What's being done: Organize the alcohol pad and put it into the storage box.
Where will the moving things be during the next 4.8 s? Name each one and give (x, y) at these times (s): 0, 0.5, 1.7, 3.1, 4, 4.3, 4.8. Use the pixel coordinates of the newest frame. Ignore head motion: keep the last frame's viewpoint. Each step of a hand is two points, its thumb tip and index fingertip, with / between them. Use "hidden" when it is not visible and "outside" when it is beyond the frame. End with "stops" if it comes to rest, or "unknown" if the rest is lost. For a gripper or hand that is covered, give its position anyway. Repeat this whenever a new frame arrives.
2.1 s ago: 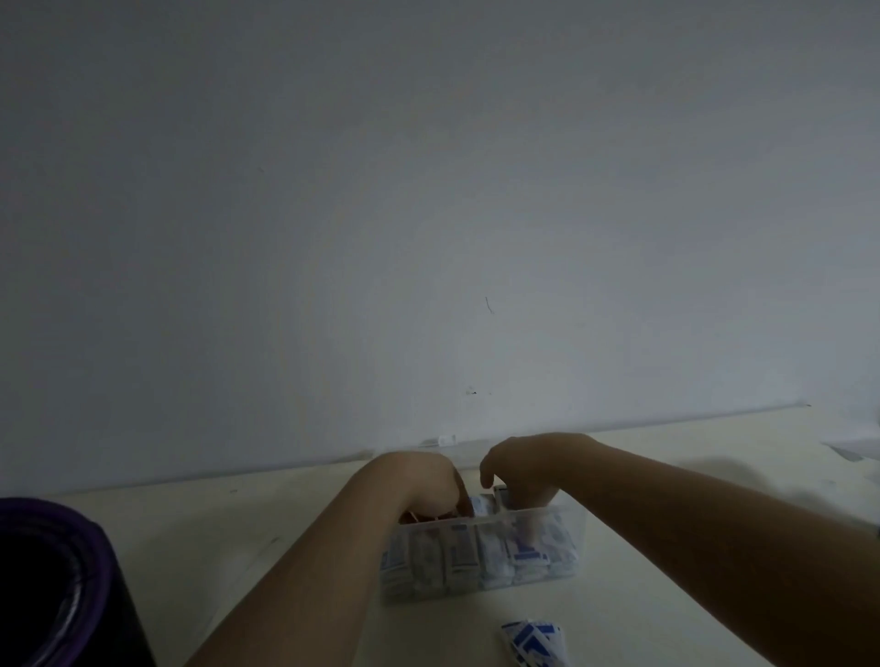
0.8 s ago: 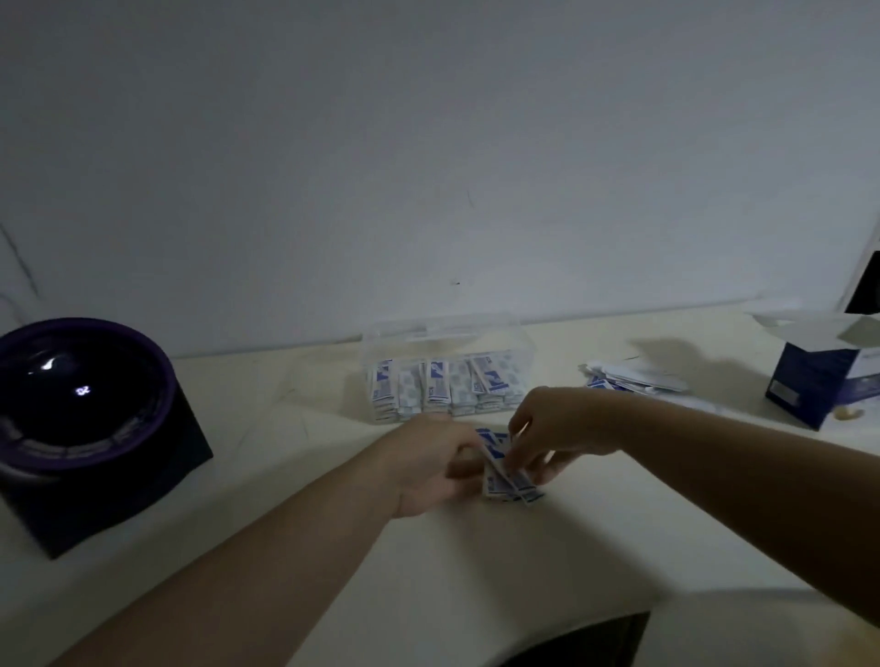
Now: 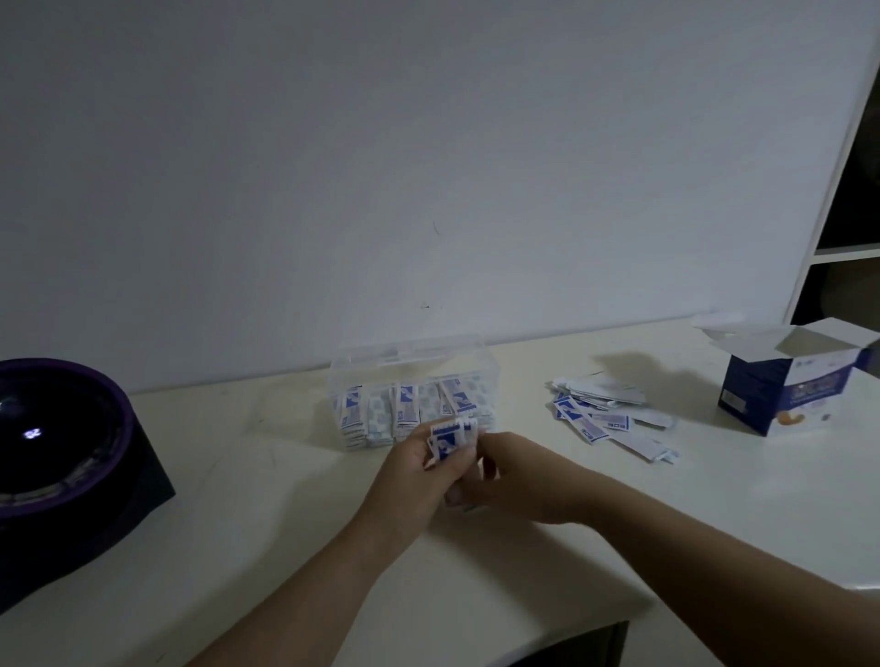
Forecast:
stack of blue-and-white alcohol pads: (455, 451) (462, 463) (417, 447) (454, 465) (347, 312) (323, 300) (378, 347)
small bunch of blue-and-white alcohol pads: (580, 418) (575, 412) (539, 394) hidden hidden hidden hidden
left hand: (475, 439)/(480, 425) (473, 459)/(496, 444) (433, 433)/(453, 420) (482, 454)/(491, 443) (386, 360)/(384, 319) (360, 348)/(364, 304) (329, 358)/(342, 344)
right hand: (455, 485)/(446, 481) (582, 438)/(602, 433) (538, 407)/(552, 417) (441, 532)/(416, 423) (338, 321)/(330, 329) (311, 315)/(325, 331) (376, 348)/(376, 354)

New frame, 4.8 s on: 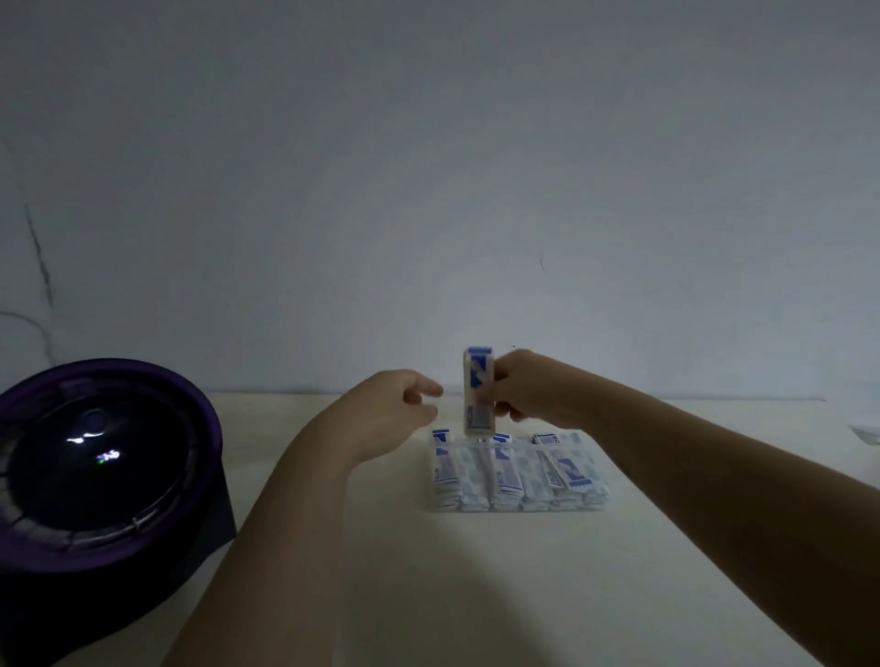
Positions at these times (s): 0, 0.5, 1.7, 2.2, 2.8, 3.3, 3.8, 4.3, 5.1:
stack of blue-and-white alcohol pads: (478, 391) (448, 429) hidden hidden hidden hidden hidden hidden hidden
bunch of pale white alcohol pads: hidden hidden (812, 581) (775, 640) (715, 635) (664, 630) (604, 606) (627, 658) (556, 545)
bunch of white printed alcohol pads: (770, 507) (770, 507) (770, 507) (770, 507) (770, 507) (720, 485) (673, 545) (807, 619) (807, 619)
left hand: (439, 402)/(449, 385) (435, 419)/(451, 415) (665, 506)/(707, 516) (628, 570)/(647, 572) (569, 517)/(591, 508) (611, 604)/(621, 565) (556, 577)/(581, 538) (601, 636)/(578, 609) (544, 499)/(564, 503)
right hand: (481, 394)/(477, 400) (454, 449)/(459, 448) (778, 559)/(756, 551) (724, 612)/(685, 555) (588, 561)/(585, 528) (694, 492)/(715, 446) (657, 544)/(637, 507) (699, 545)/(690, 558) (597, 534)/(578, 549)

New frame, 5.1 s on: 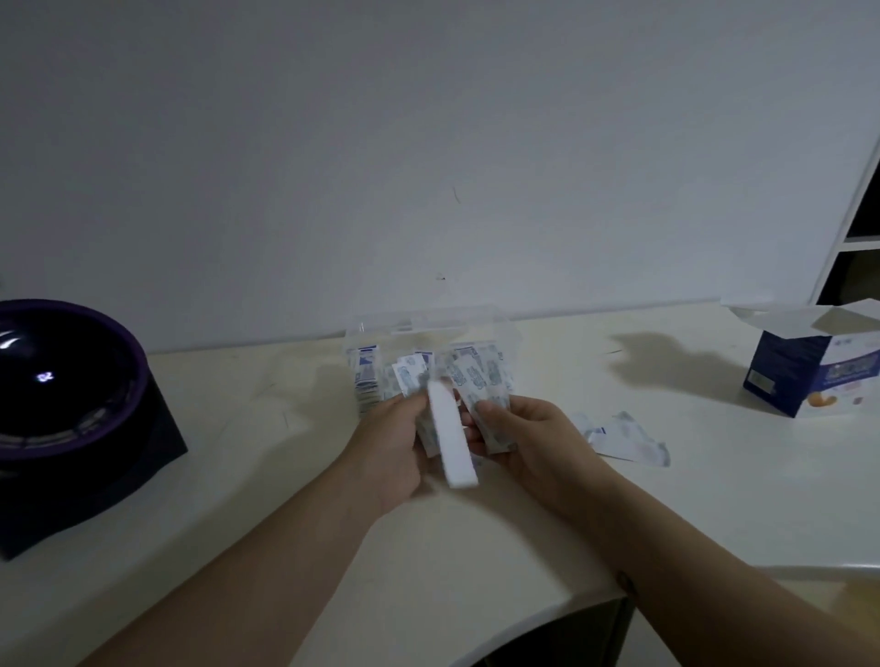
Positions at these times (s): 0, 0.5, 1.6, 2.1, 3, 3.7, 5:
bunch of pale white alcohol pads: (424, 406) (420, 408) (379, 409) (380, 410) (316, 381) (431, 433) (405, 294)
left hand: (438, 387)/(460, 391) (425, 398)/(444, 389) (381, 381)/(402, 378) (388, 368)/(404, 372) (326, 349)/(337, 348) (460, 390)/(478, 390) (442, 340)/(435, 321)
right hand: (478, 406)/(460, 418) (473, 394)/(472, 392) (418, 496)/(429, 434) (493, 412)/(478, 410) (444, 462)/(455, 462) (419, 500)/(407, 334) (408, 305)/(400, 292)

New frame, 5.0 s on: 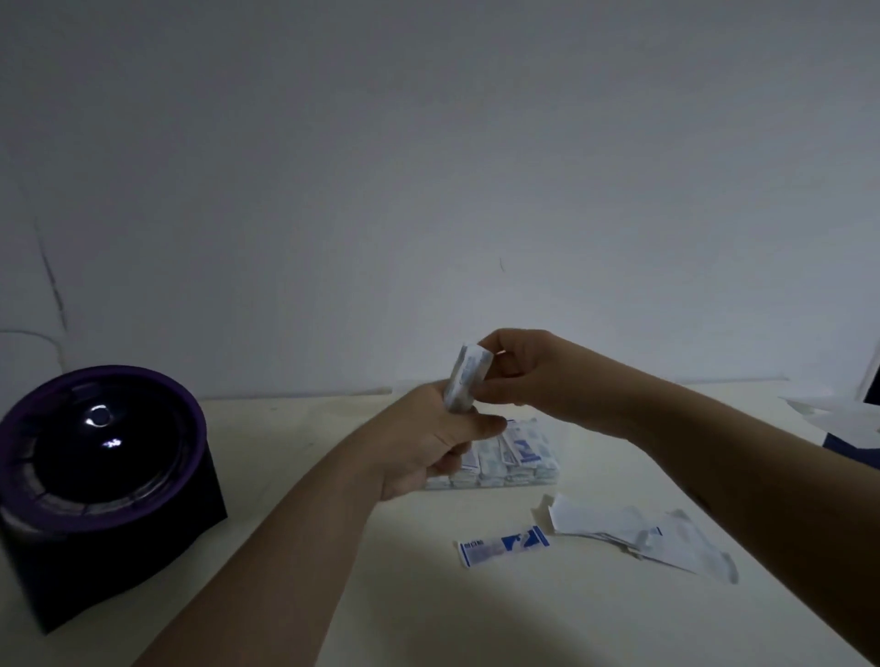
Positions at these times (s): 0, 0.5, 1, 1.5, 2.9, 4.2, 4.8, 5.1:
bunch of pale white alcohol pads: (466, 378) (428, 331) (444, 404) hidden hidden hidden hidden hidden
bunch of white printed alcohol pads: (619, 529) (619, 529) (619, 529) (619, 529) (619, 529) (422, 469) (436, 470) (445, 471)
blue-and-white alcohol pad packet: hidden hidden hidden hidden hidden (453, 493) (488, 497) (493, 492)
left hand: (501, 428)/(495, 408) (464, 367)/(461, 354) (414, 396)/(409, 411) (418, 399)/(415, 420) (458, 354)/(483, 361) (442, 476)/(453, 451) (461, 478)/(462, 462) (454, 468)/(469, 476)
right hand: (469, 390)/(461, 376) (424, 334)/(414, 314) (448, 421)/(436, 406) (436, 414)/(442, 416) (576, 511)/(566, 470) (454, 500)/(458, 466) (480, 484)/(477, 494) (483, 484)/(478, 490)

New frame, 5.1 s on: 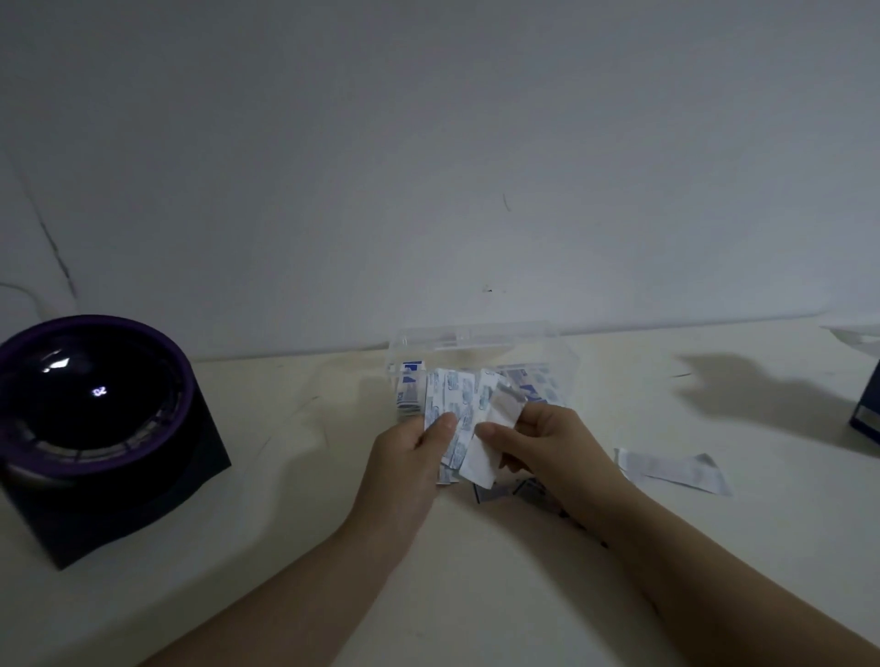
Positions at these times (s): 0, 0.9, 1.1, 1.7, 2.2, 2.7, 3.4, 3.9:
bunch of white printed alcohol pads: (448, 419) (432, 426) (396, 407) (406, 406) (397, 411) (387, 408) (392, 409) (396, 413)
blue-and-white alcohol pad packet: (492, 436) (482, 427) (495, 399) (480, 492) (480, 492) (480, 492) hidden hidden
blue-and-white alcohol pad packet: hidden (562, 510) (562, 510) (578, 519) (606, 535) (613, 548) (475, 489) (475, 489)
left hand: (450, 412)/(467, 421) (445, 410)/(464, 399) (405, 395)/(414, 375) (403, 383)/(418, 357) (395, 394)/(415, 373) (384, 393)/(400, 370) (392, 397)/(409, 375) (397, 401)/(418, 378)
right hand: (480, 428)/(476, 434) (475, 423)/(493, 420) (504, 397)/(506, 400) (569, 542)/(581, 509) (558, 538)/(559, 494) (578, 541)/(556, 500) (598, 443)/(585, 416) (663, 490)/(673, 480)

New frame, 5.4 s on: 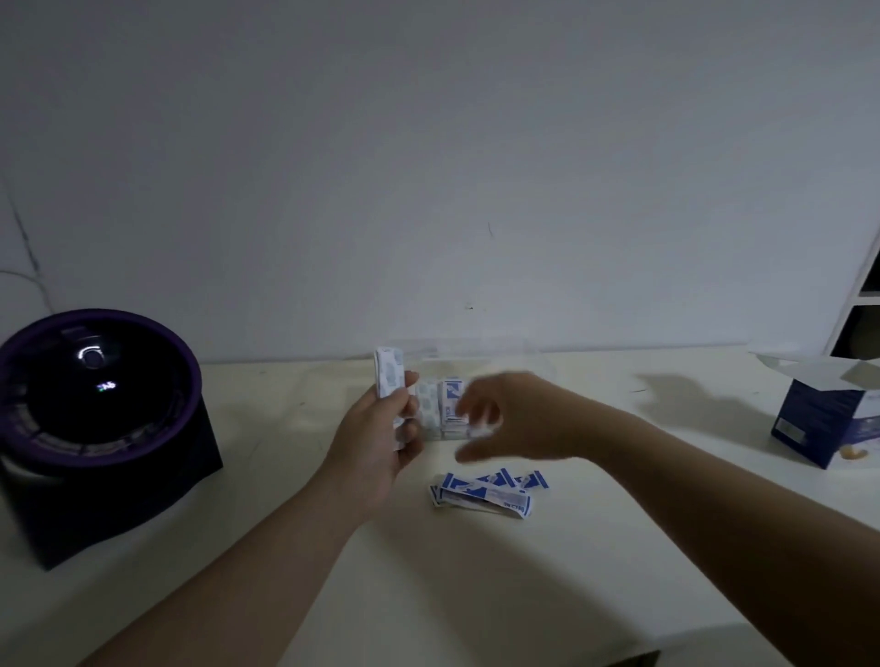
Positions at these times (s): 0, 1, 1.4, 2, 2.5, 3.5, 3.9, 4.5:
bunch of white printed alcohol pads: (392, 389) (419, 408) (431, 448) (439, 451) (449, 451) (438, 282) (444, 364) hidden
blue-and-white alcohol pad packet: (512, 484) (465, 452) (478, 470) (467, 476) (474, 471) (485, 243) (464, 328) (427, 349)
left hand: (412, 390)/(424, 372) (446, 418)/(447, 426) (450, 461)/(434, 469) (445, 469)/(424, 477) (462, 462)/(445, 477) (410, 300)/(415, 302) (413, 351)/(421, 368) (413, 352)/(411, 366)
right hand: (451, 456)/(446, 406) (482, 451)/(486, 446) (509, 466)/(487, 436) (496, 470)/(458, 450) (470, 463)/(462, 446) (451, 265)/(467, 273) (449, 355)/(451, 359) (425, 381)/(439, 376)

